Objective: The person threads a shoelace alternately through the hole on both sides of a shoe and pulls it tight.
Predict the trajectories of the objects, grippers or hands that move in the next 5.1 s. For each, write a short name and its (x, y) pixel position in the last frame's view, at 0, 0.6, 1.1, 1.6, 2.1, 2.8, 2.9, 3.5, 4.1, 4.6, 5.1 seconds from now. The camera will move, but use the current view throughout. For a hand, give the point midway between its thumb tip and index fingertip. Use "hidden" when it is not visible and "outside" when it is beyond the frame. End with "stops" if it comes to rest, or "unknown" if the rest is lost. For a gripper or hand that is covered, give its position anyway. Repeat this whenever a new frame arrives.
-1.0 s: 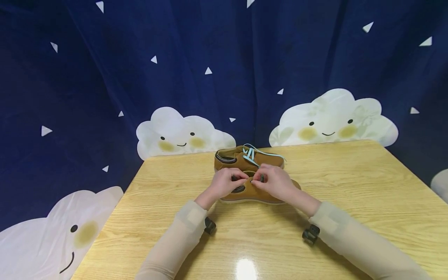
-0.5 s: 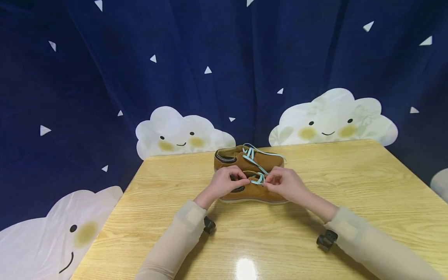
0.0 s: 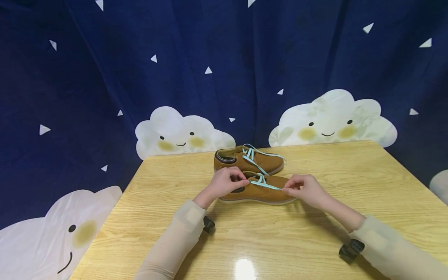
left hand: (250, 183) (249, 183) (249, 183) (249, 183) (249, 183) (249, 182) (248, 179) (230, 173) (229, 173) (216, 178) (202, 170)
right hand: (285, 191) (310, 192) (315, 192) (303, 189) (272, 175) (256, 174) stops

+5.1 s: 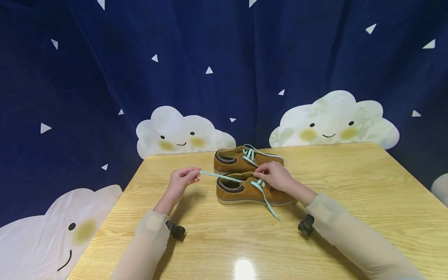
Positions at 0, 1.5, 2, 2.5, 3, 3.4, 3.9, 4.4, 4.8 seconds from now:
left hand: (202, 170) (241, 175) (246, 181) (246, 180) (250, 179) (250, 178) (248, 177) (251, 174) (251, 174)
right hand: (256, 175) (257, 174) (257, 174) (257, 174) (257, 175) (256, 173) (255, 171) (266, 164) (282, 156)

